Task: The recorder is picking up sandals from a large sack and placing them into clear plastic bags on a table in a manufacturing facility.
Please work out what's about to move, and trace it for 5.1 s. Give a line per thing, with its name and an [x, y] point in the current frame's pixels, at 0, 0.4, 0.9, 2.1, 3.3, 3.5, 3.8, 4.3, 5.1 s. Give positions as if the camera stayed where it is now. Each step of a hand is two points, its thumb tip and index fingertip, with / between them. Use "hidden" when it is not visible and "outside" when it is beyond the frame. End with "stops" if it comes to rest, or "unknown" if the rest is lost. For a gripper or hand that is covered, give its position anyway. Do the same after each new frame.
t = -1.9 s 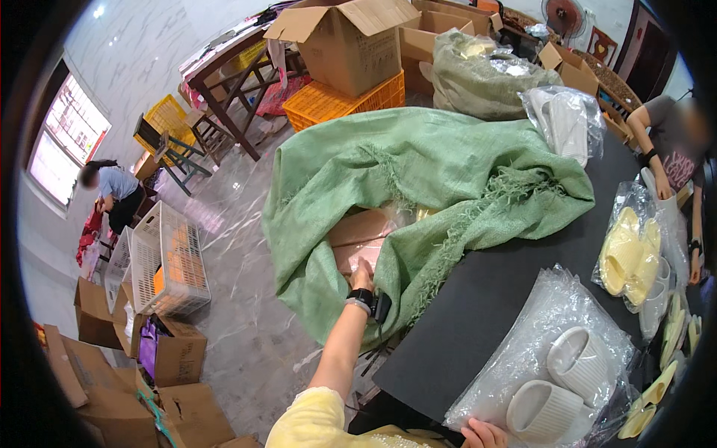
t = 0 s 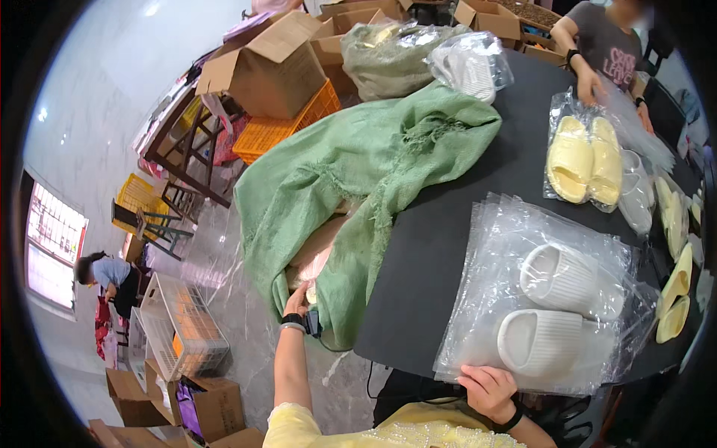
green woven sack: [347, 202] [347, 202] [347, 202] [347, 202] [347, 202] [347, 202] [347, 202] [343, 157] [354, 174]
bunch of bagged pink and yellow sandals: [316, 255] [300, 224] outside [585, 172] stops
bagged pair of white sandals: [470, 65] [470, 65] [470, 65] [468, 67] [566, 87] stops
bagged yellow sandals: hidden hidden hidden hidden hidden hidden hidden [340, 191] [345, 208]
left hand: [317, 277]/[321, 278] [254, 242]/[261, 236] [351, 47]/[331, 26] [460, 60]/[460, 56] [352, 248]/[353, 243] [332, 254]/[334, 249] [347, 245]/[336, 234] [306, 165]/[286, 169] [348, 205]/[352, 205]
right hand: [474, 379]/[467, 379] [474, 373]/[470, 370] [461, 375]/[457, 368] [454, 372]/[452, 357] [460, 381]/[456, 373] [474, 380]/[464, 376] [476, 384]/[468, 380] [478, 386]/[472, 382] [469, 400]/[468, 389]

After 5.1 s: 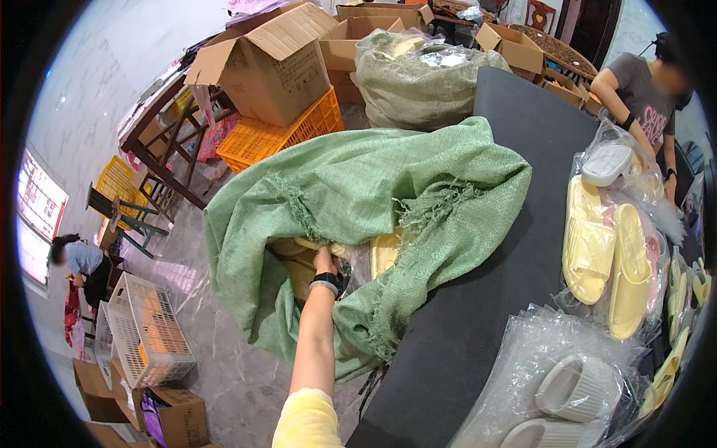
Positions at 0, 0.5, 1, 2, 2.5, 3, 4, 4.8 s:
green woven sack: [353, 218] [353, 218] [353, 218] [353, 218] [353, 218] [342, 212] [329, 238] [321, 239]
bagged yellow sandals: [319, 249] [285, 272] [225, 337] [659, 134] [626, 234] stops
left hand: [322, 244]/[327, 244] [256, 271]/[261, 270] [161, 327]/[175, 318] [621, 79]/[607, 85] [542, 202]/[520, 216] [365, 222]/[340, 178] [402, 279]/[414, 262] [303, 294]/[299, 296]

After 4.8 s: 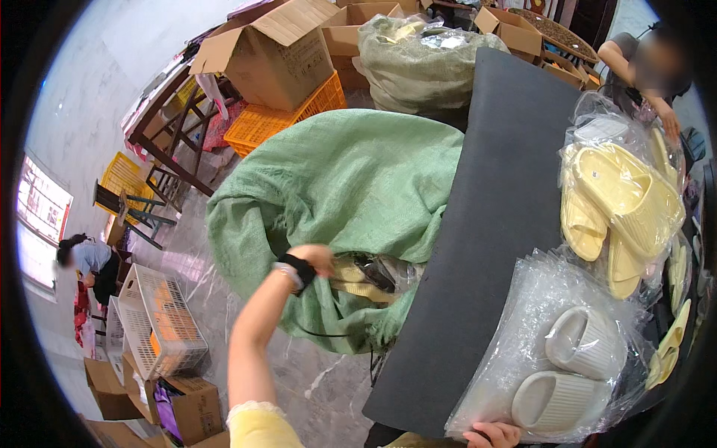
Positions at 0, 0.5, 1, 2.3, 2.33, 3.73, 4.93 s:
green woven sack: [336, 213] [347, 215] [342, 203] [342, 203] [342, 203] [342, 203] [324, 236]
bunch of bagged white sandals: [406, 274] [406, 274] hidden [262, 286] [257, 288] [615, 104] [548, 112]
left hand: [321, 265]/[317, 267] [393, 112]/[360, 87] [363, 213]/[356, 215] [208, 242]/[208, 250] [200, 243]/[199, 250] [516, 82]/[521, 81] [344, 296]/[334, 295]
right hand: [474, 438]/[469, 433] outside/[461, 441] outside [471, 434]/[466, 427] [472, 432]/[466, 426] [446, 432]/[445, 424] [469, 430]/[467, 425]

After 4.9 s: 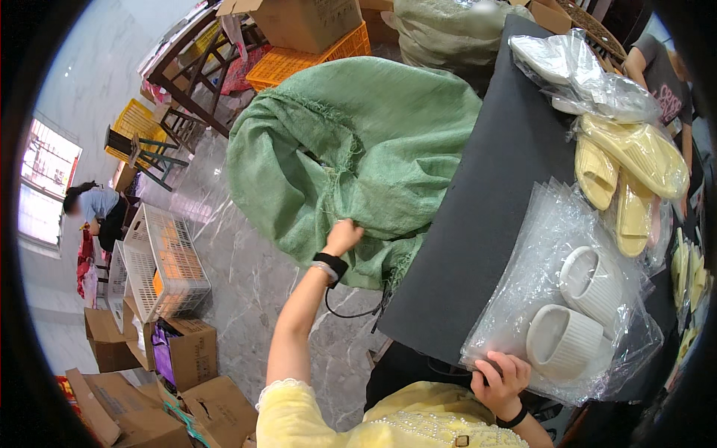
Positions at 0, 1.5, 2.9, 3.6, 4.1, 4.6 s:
green woven sack: [347, 168] [370, 150] [363, 245] stops
bagged yellow sandals: [357, 196] [357, 196] [353, 216] [364, 187] [369, 112] outside
left hand: [362, 228]/[351, 228] [381, 227]/[357, 208] [326, 217]/[318, 216] [306, 170]/[310, 178] [289, 90]/[302, 100] outside
right hand: [479, 371]/[478, 364] [492, 360]/[496, 347] [477, 380]/[477, 366] [485, 364]/[484, 354] [484, 360]/[485, 347] [461, 357]/[465, 347]

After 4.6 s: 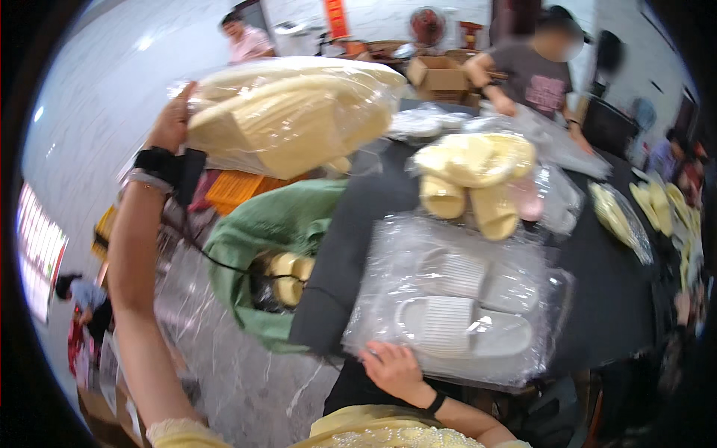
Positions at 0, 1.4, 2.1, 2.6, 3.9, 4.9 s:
bagged yellow sandals: [294, 115] [562, 218] stops
bunch of bagged yellow and grey sandals: [291, 277] [291, 277] [291, 277] [307, 278] [314, 271] [207, 236]
left hand: [217, 102]/[219, 82] [386, 163]/[384, 169] [295, 300]/[297, 306] [324, 299]/[327, 305] [325, 286]/[326, 287] [197, 236]/[204, 233]
right hand: [374, 360]/[371, 349] [374, 362]/[370, 351] [397, 365]/[388, 356] [399, 375]/[398, 369] [392, 363]/[390, 357] [379, 355]/[371, 347]

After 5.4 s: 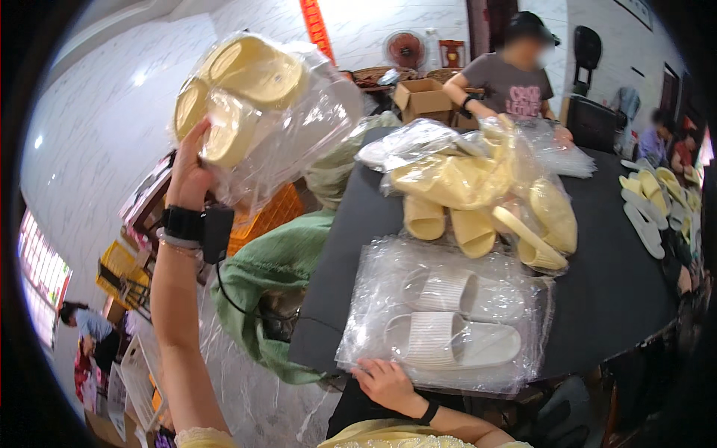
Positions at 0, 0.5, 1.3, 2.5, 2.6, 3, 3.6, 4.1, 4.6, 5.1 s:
bunch of bagged yellow and grey sandals: [263, 112] [546, 90] [595, 212] hidden hidden hidden hidden hidden hidden hidden
bagged black sandals: hidden hidden hidden [347, 313] [347, 315] [333, 315] [314, 324] [332, 325] stops
left hand: [208, 118]/[218, 114] [498, 63]/[493, 65] [363, 155]/[371, 154] [343, 308]/[328, 304] [345, 306]/[327, 304] [323, 310]/[321, 317] [296, 330]/[290, 324] [337, 339]/[334, 326] [333, 343]/[324, 319] [322, 348]/[327, 330]
right hand: [362, 380]/[358, 369] [357, 378]/[351, 365] [358, 383]/[354, 369] [389, 388]/[388, 384] [392, 390]/[389, 386] [386, 401]/[388, 393] [385, 389]/[382, 383] [388, 400]/[389, 396] [381, 395]/[385, 393] [392, 406]/[390, 401]

